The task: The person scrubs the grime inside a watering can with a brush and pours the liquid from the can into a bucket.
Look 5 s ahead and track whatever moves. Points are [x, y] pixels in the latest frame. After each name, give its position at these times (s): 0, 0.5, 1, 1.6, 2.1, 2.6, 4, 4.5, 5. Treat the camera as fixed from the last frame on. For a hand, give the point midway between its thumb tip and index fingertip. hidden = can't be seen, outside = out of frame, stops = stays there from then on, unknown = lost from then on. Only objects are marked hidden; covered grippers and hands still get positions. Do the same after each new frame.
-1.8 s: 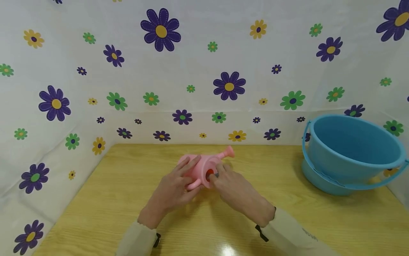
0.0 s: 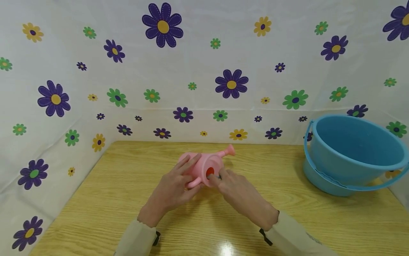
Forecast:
right hand: [212, 179] [210, 175] [210, 172] [217, 172] [221, 173] [217, 172] [212, 171] [219, 170] [217, 171]

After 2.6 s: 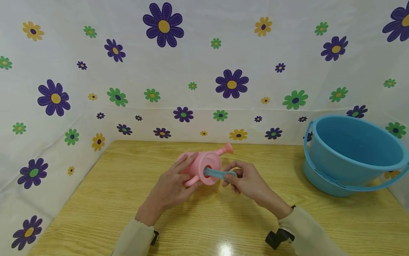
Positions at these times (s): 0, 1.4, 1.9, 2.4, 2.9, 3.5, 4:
small light blue brush: [218, 174] [215, 173] [220, 172] [219, 173] [216, 173] [212, 172] [209, 174]
right hand: [217, 172] [213, 171] [219, 170] [218, 171] [210, 172] [203, 171] [208, 175]

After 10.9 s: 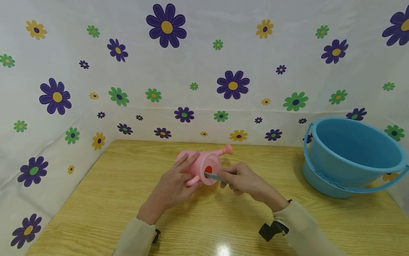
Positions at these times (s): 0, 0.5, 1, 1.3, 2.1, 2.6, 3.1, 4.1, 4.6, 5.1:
right hand: [210, 175] [206, 176] [207, 175] [208, 174] [214, 175] [205, 173] [203, 173] [213, 178] [208, 176] [202, 175]

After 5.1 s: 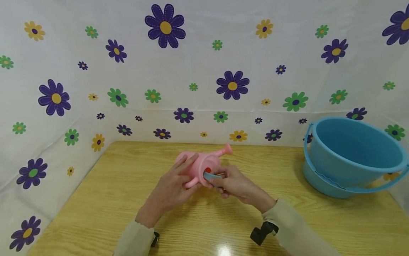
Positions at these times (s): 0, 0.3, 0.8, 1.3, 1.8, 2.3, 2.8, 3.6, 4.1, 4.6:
right hand: [202, 176] [201, 177] [206, 180] [210, 180] [205, 178] [200, 176] [204, 179] [215, 179] [210, 177] [206, 179]

